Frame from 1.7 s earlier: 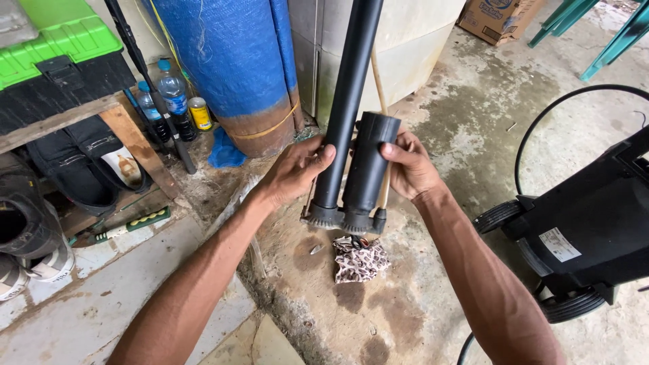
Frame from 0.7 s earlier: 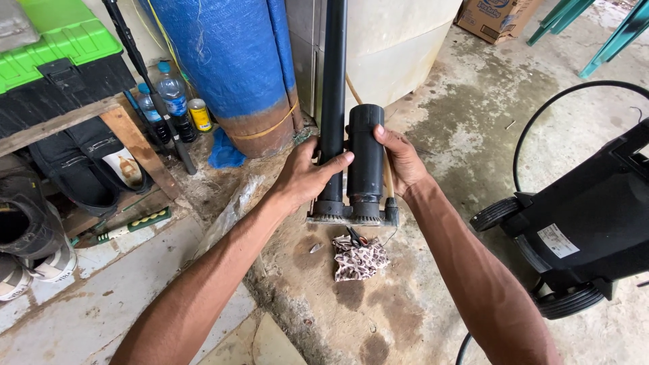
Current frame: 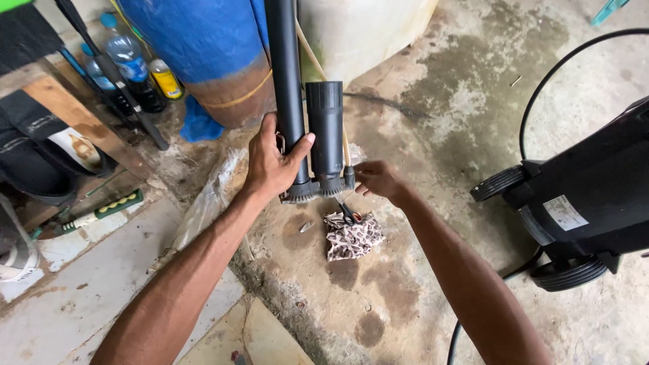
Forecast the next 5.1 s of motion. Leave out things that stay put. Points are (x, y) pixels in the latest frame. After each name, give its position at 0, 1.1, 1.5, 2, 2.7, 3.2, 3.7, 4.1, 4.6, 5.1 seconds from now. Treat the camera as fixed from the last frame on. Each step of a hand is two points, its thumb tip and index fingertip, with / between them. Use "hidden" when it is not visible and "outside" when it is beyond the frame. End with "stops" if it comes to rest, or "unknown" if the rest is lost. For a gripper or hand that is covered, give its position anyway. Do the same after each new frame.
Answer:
black hand air pump: (288, 86) (298, 114) (299, 110) (291, 98) (290, 49) (277, 23) (243, 23) (233, 17) outside outside
leopard-print cloth: (352, 237) (352, 237) (352, 237) (346, 207) (390, 148) (347, 129) (333, 110) (406, 79) (306, 125) (370, 135)
scissors with black and orange handles: (349, 214) (352, 197) stops
left hand: (310, 135)/(289, 122) (313, 152)/(296, 138) (312, 149)/(295, 135) (306, 141)/(287, 127) (310, 112)/(282, 91) (308, 97)/(278, 79) (287, 90)/(261, 79) (278, 85)/(250, 75) (280, 69)/(249, 60) (274, 56)/(243, 40)
right hand: (353, 173)/(352, 171) (356, 205)/(354, 195) (345, 233)/(340, 215) (344, 214)/(349, 196) (406, 123)/(420, 135) (354, 124)/(365, 122) (338, 106)/(352, 88) (391, 92)/(424, 58) (321, 144)/(306, 101) (370, 148)/(369, 123)

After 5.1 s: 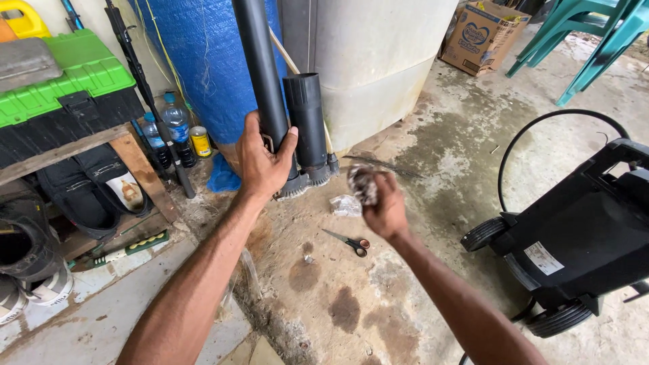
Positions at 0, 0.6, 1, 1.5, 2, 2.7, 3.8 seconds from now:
black hand air pump: (266, 83) (270, 90) (250, 92) (260, 86) (264, 86) (271, 89) (275, 90)
leopard-print cloth: (363, 186) (334, 139) (334, 185) (323, 180) (364, 169) (306, 191) (315, 195)
left hand: (294, 130)/(274, 120) (298, 132)/(278, 125) (280, 130)/(262, 127) (289, 127)/(269, 121) (290, 131)/(272, 122) (297, 131)/(277, 121) (297, 137)/(276, 126)
right hand: (366, 199)/(365, 179) (329, 152)/(337, 132) (343, 201)/(334, 178) (328, 195)/(325, 182) (369, 160)/(355, 160) (325, 209)/(300, 190) (318, 223)/(308, 195)

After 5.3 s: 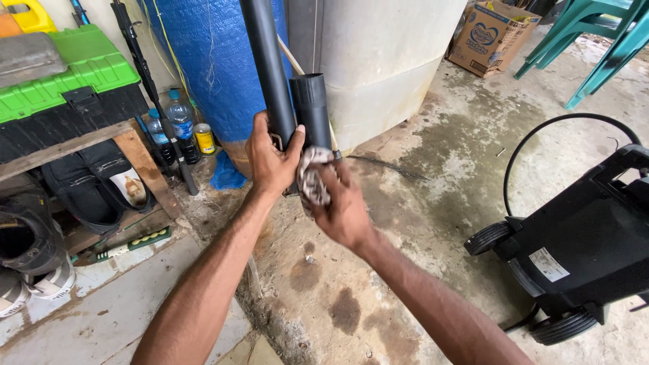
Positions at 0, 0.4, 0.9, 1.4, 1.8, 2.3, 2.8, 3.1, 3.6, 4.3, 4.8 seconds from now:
black hand air pump: (273, 81) (270, 84) (277, 87) (292, 82) (301, 82) (297, 83) (296, 84) (298, 84) (316, 95) (301, 89) (283, 81)
leopard-print cloth: (314, 175) (329, 202) (311, 187) (365, 202) (379, 177) (374, 165) (342, 172) (337, 199) (333, 141) (350, 140) (342, 217)
left hand: (301, 127)/(279, 118) (294, 130)/(275, 121) (298, 135)/(278, 125) (313, 132)/(293, 118) (321, 131)/(308, 120) (306, 121)/(297, 105) (340, 131)/(305, 101) (302, 128)/(303, 115) (301, 146)/(309, 132) (293, 138)/(300, 122) (284, 131)/(292, 112)
right hand: (312, 193)/(310, 170) (328, 222)/(328, 195) (315, 215)/(305, 183) (365, 192)/(375, 185) (378, 160)/(376, 158) (331, 194)/(348, 152) (310, 191)/(339, 157) (321, 194)/(330, 169) (317, 154)/(324, 131) (347, 152)/(349, 127) (338, 223)/(332, 204)

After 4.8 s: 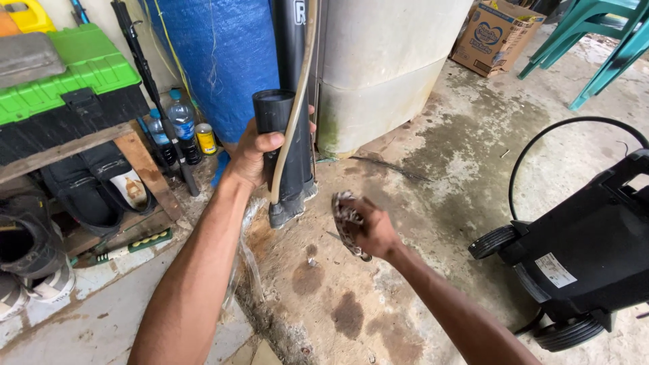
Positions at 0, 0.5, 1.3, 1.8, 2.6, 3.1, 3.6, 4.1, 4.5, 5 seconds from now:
black hand air pump: (293, 83) (306, 84) (313, 91) (322, 95) (323, 98) (319, 100) (339, 87) (350, 110) (337, 86) (325, 98)
leopard-print cloth: (349, 220) (326, 182) (342, 179) (366, 147) (352, 204) (350, 139) (337, 112) outside (329, 108) (387, 131)
left hand: (293, 135)/(301, 115) (318, 140)/(309, 111) (325, 146)/(314, 121) (333, 152)/(323, 127) (333, 158)/(323, 132) (350, 158)/(322, 108) (347, 182)/(321, 126) (345, 197)/(320, 143) (345, 187)/(318, 143) (343, 178)/(313, 128)
right hand: (344, 226)/(339, 206) (322, 201)/(322, 176) (332, 188)/(331, 171) (364, 144)/(375, 123) (354, 211)/(343, 192) (346, 157)/(343, 133) (343, 127)/(336, 103) (426, 18)/outside (333, 127)/(328, 109) (403, 83)/(395, 105)

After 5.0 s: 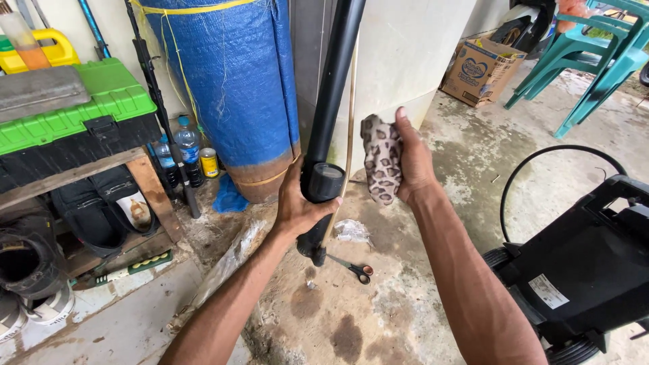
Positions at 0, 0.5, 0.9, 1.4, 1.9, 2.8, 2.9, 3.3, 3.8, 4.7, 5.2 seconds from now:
black hand air pump: (324, 127) (338, 161) (332, 180) (326, 184) (273, 167) (59, 149) (46, 139) (51, 117) (72, 114) (185, 138) (244, 141)
leopard-print cloth: (381, 157) (382, 148) (365, 162) (345, 190) (315, 183) (140, 158) (133, 144) (137, 96) (140, 92) (124, 94) (124, 94)
left hand: (340, 201)/(312, 153) (334, 247)/(311, 195) (330, 260)/(305, 209) (331, 211)/(320, 197) (284, 190)/(269, 180) (105, 183)/(78, 172) (98, 173)/(71, 162) (103, 155)/(77, 146) (122, 153)/(99, 146) (218, 179)/(195, 165) (259, 176)/(254, 174)
right hand: (395, 115)/(388, 134) (358, 99)/(382, 96) (345, 124)/(363, 136) (324, 154)/(335, 157) (315, 170)/(318, 156) (145, 137)/(165, 128) (136, 126)/(157, 119) (144, 79)/(162, 73) (151, 90)/(147, 84) (172, 149)/(191, 141) (228, 155)/(251, 145)

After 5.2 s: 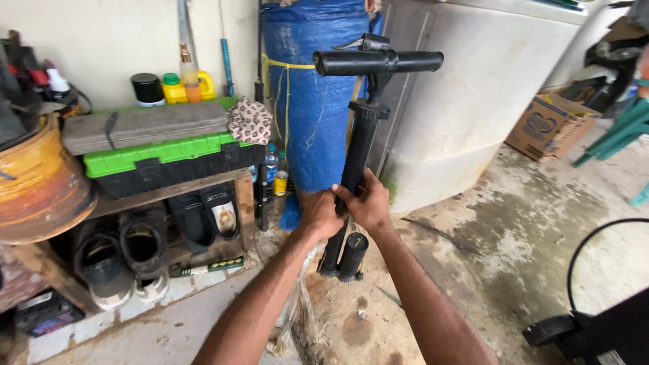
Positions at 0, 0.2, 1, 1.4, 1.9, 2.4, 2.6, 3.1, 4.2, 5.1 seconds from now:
black hand air pump: (351, 177) (357, 176) (373, 162) (374, 160) (368, 161) stops
small crumpled clear plastic wrapper: (407, 269) (407, 269) (407, 269) (407, 269) (407, 269) (407, 269) (407, 269) (407, 269) (407, 269) (380, 298)
left hand: (348, 207)/(342, 203) (353, 206)/(345, 201) (367, 196)/(364, 191) (366, 192)/(364, 189) (363, 197)/(358, 193) (357, 193)/(348, 188) (347, 195)/(340, 193) (327, 205)/(320, 201) (348, 269)/(342, 263) (349, 313)/(346, 307)
right hand: (332, 186)/(350, 179) (340, 182)/(361, 173) (361, 176)/(374, 170) (363, 171)/(372, 158) (356, 176)/(366, 164) (361, 178)/(375, 166) (364, 181)/(379, 174) (353, 195)/(363, 192) (407, 289)/(413, 276) (369, 326)/(372, 323)

